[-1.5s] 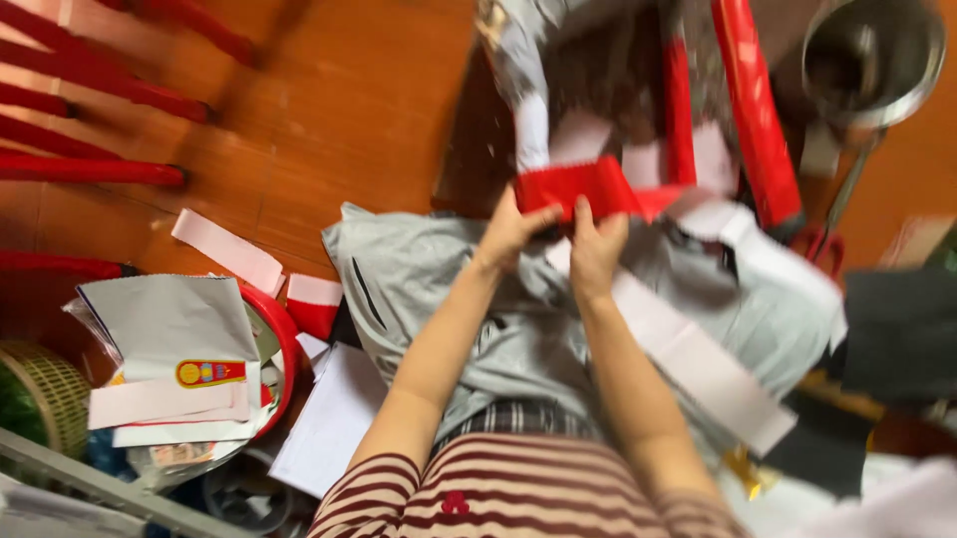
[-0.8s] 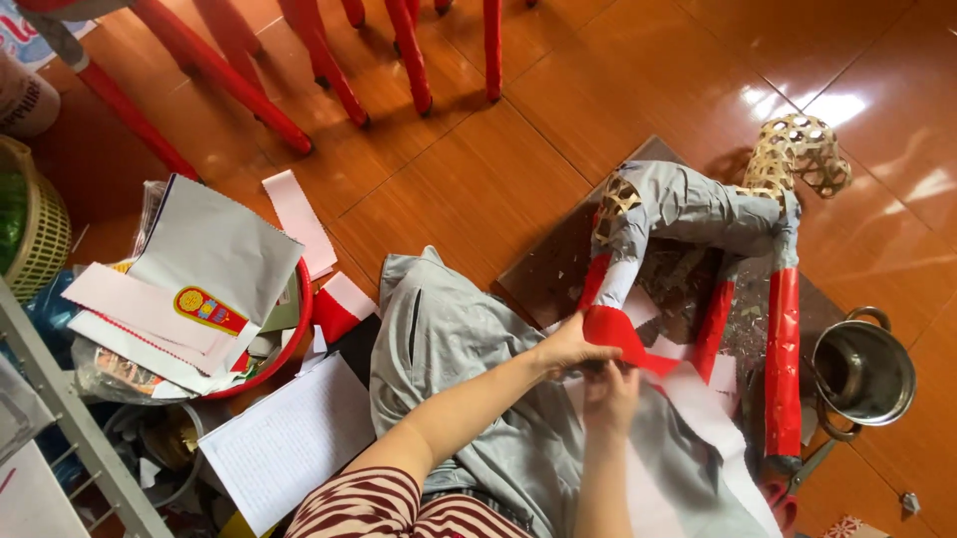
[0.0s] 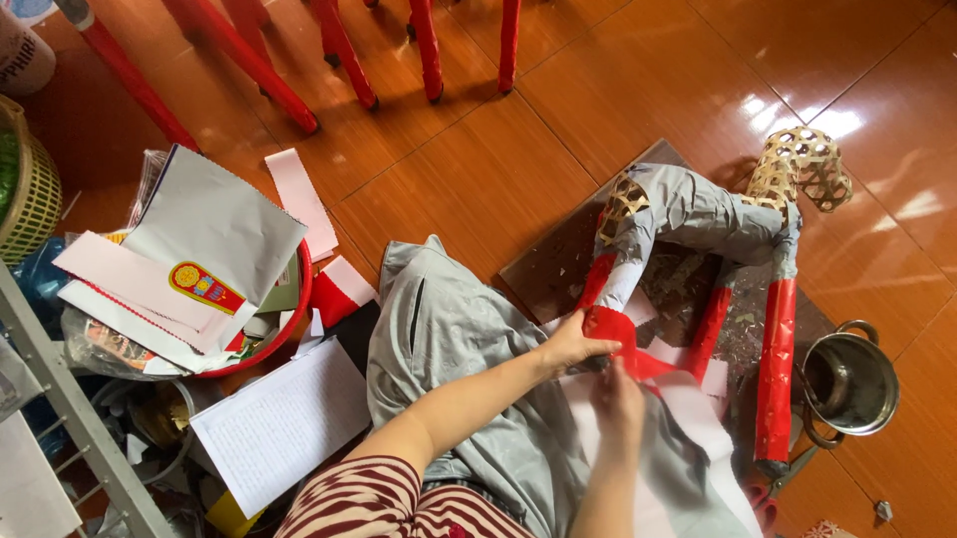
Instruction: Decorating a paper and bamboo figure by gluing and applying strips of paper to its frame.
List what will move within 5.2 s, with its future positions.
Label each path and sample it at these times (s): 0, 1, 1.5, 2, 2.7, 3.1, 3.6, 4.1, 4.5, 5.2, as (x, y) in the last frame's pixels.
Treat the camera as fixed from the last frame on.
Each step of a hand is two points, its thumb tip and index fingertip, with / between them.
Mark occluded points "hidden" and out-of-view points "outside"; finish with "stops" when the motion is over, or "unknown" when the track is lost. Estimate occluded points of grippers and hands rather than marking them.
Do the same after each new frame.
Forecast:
paper and bamboo horse figure: (700, 239) (707, 248) (707, 296) (706, 328) (726, 366) (739, 365) (721, 313) (706, 312) (712, 311) (722, 317)
red paper strip with white back: (646, 359) (609, 341) (590, 304) (590, 279) (688, 313) (676, 315) (685, 323) (678, 319) (633, 317) (651, 250)
left hand: (618, 345)/(608, 315) (600, 324)/(617, 335) (596, 310)/(576, 265) (575, 247)/(575, 209) (650, 310)/(646, 286) (657, 341)/(646, 316) (652, 336)/(640, 303) (630, 324)/(630, 311) (649, 355)/(630, 285) (660, 234)/(657, 200)
right hand: (627, 362)/(619, 367) (610, 319)/(600, 319) (626, 317)/(615, 314) (634, 313)/(630, 304) (671, 329)/(660, 327) (673, 333)/(667, 332) (696, 357)/(684, 357) (623, 293)/(642, 302) (645, 290)/(626, 295) (646, 297)/(686, 287)

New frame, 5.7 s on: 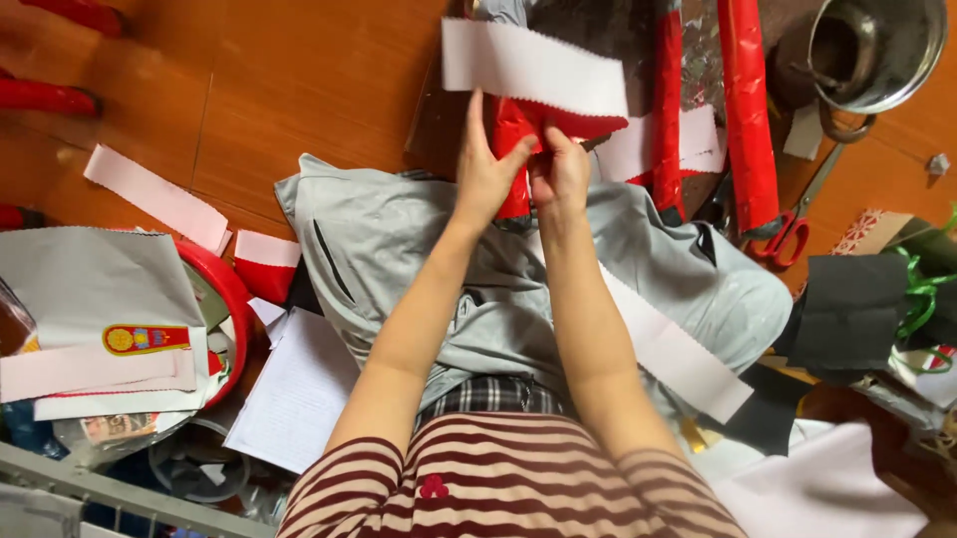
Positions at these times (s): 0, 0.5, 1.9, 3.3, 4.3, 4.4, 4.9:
paper and bamboo horse figure: (613, 75) outside outside outside outside outside outside
red paper strip with white back: (541, 90) (571, 93) (595, 32) outside outside outside hidden
left hand: (534, 138)/(494, 86) (523, 136)/(488, 88) (524, 80)/(471, 31) (564, 5)/outside (458, 46)/(417, 10) (471, 99)/(441, 71) (388, 122)/(335, 54)
right hand: (558, 125)/(557, 111) (588, 130)/(566, 145) (558, 59)/(551, 68) (553, 55)/(508, 74) (539, 115)/(526, 85) (532, 67)/(512, 54) (481, 114)/(470, 77)

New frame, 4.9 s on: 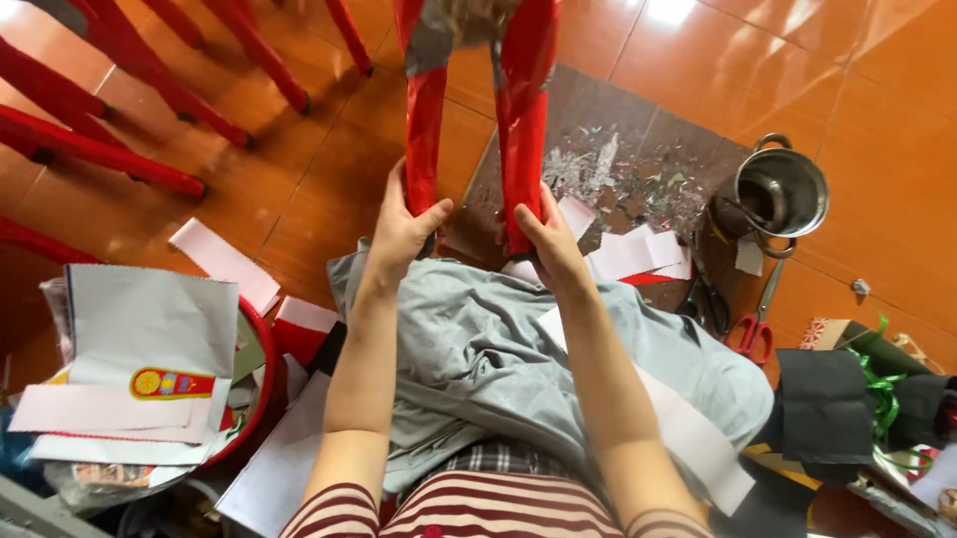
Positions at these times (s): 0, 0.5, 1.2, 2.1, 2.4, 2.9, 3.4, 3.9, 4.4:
paper and bamboo horse figure: (478, 60) (486, 152) (495, 179) stops
red paper strip with white back: (673, 418) (673, 418) (664, 421) (598, 382) (607, 388) (678, 437) (637, 381) (609, 317) (631, 228)
short piece of red and white paper: hidden hidden (577, 339) (507, 321) (515, 322) (568, 306) (568, 306) (617, 286) (671, 125)
left hand: (451, 203)/(418, 155) (453, 215)/(415, 160) (374, 249)/(393, 240) (457, 293)/(475, 276) (492, 312)/(508, 279) (585, 382)/(585, 377) (568, 361)/(569, 357) (591, 306)/(595, 299) (574, 302)/(576, 288)
right hand: (523, 204)/(515, 181) (527, 209)/(515, 194) (603, 367)/(611, 336) (627, 386)/(625, 377) (618, 384)/(616, 378) (591, 377)/(595, 379) (633, 340)/(629, 342) (642, 323)/(655, 293) (678, 151)/(723, 122)

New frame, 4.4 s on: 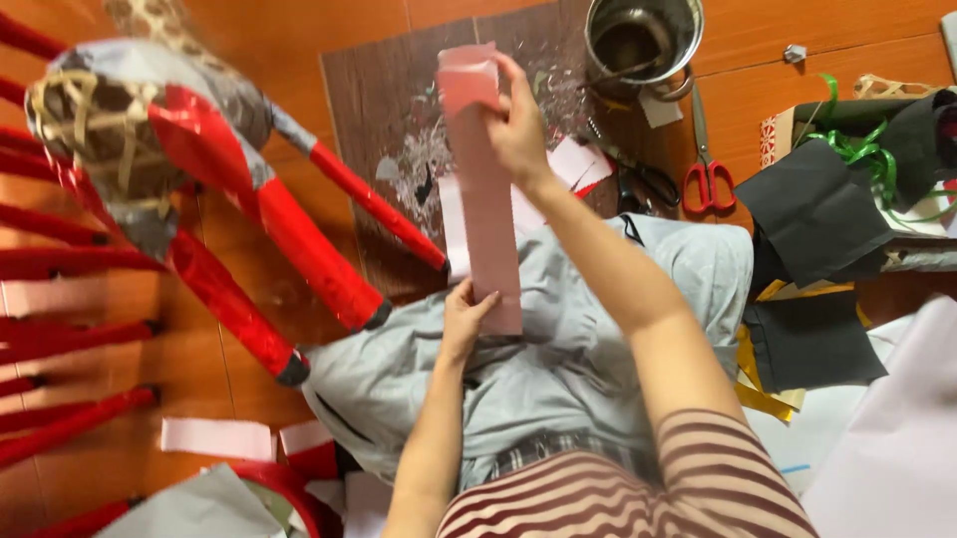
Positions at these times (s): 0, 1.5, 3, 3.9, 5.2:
red paper strip with white back: (484, 209) (484, 213) (454, 230) (451, 221) (468, 246)
short piece of red and white paper: (468, 78) (452, 144) stops
thin glue brush stick: (621, 73) (616, 77) (516, 297) (498, 229) (623, 66)
left hand: (498, 293)/(494, 277) (486, 262)/(473, 257) (470, 258)/(484, 249) (468, 258)/(485, 250) (488, 281)/(500, 271)
right hand: (474, 113)/(495, 55) (628, 116)/(617, 118) (568, 344)/(557, 320) (555, 266)/(541, 244) (619, 93)/(615, 86)

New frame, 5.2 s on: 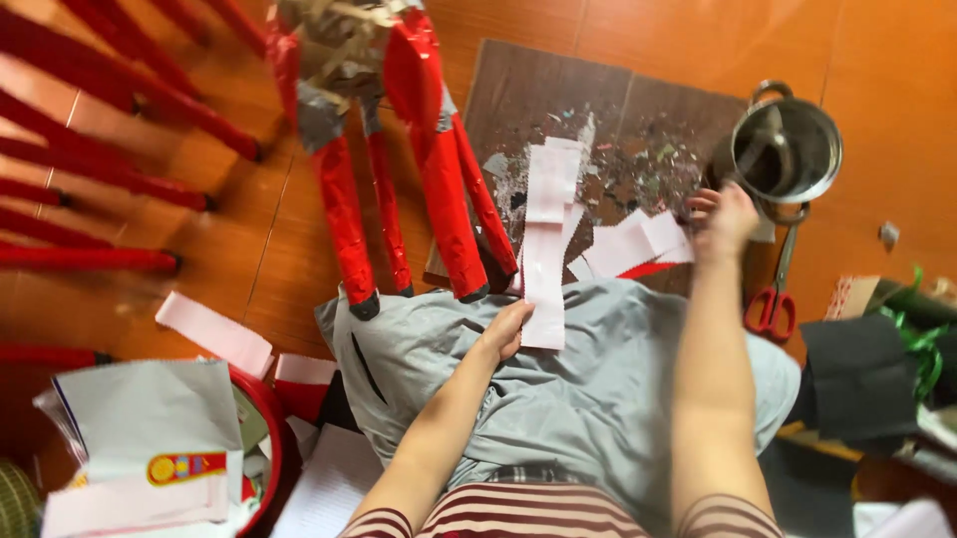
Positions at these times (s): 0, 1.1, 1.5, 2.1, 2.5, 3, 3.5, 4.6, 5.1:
paper and bamboo horse figure: (381, 105) (381, 105) (355, 81) (365, 70) (365, 70) (368, 80) (371, 81) (396, 75) (399, 81)
red paper strip with white back: (546, 262) (446, 313) (339, 174) (296, 104) (334, 107) (367, 105) (363, 95) (285, 59) (301, 66)
thin glue brush stick: (748, 161) (701, 184) stops
left hand: (533, 302)/(547, 297) (413, 253)/(434, 245) (312, 211)/(325, 196) (201, 149)/(204, 144) (271, 116)/(271, 138) (313, 120)/(319, 94) (318, 111)/(317, 117) (268, 76)/(275, 51) (278, 52)/(290, 50)
right hand: (726, 184)/(724, 176) (473, 392)/(470, 384) (369, 146)/(366, 143) (370, 50)/(346, 23) (393, 82)/(371, 60) (421, 82)/(409, 75) (384, 76)/(376, 72) (330, 94)/(319, 56) (327, 77)/(346, 47)

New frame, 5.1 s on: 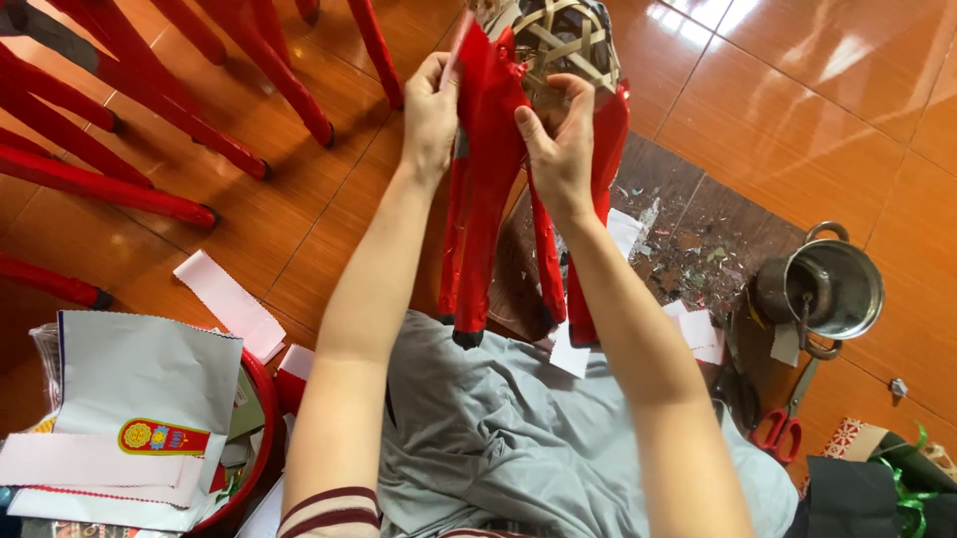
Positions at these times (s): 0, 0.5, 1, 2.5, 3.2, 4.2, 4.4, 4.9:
paper and bamboo horse figure: (535, 112) (533, 111) (531, 112) (534, 229) (574, 153) stops
red paper strip with white back: (583, 306) (583, 306) (583, 306) (583, 306) (615, 301) (581, 302) (582, 306) (591, 300)
thin glue brush stick: (804, 317) (804, 317) (804, 317) (804, 317) hidden (820, 289) (802, 279) (636, 303)
left hand: (461, 58)/(474, 60) (463, 38)/(473, 42) (413, 67)/(431, 37) (445, 365)/(423, 280) (565, 337)/(568, 351) (562, 332)/(571, 342) (561, 339)/(569, 341) (566, 340)/(574, 336)
right hand: (519, 107)/(548, 82) (514, 97)/(532, 65) (515, 97)/(538, 60) (540, 387)/(574, 324) (602, 373)/(604, 363) (778, 328)/(802, 317) (770, 325)/(767, 309) (665, 344)/(656, 323)

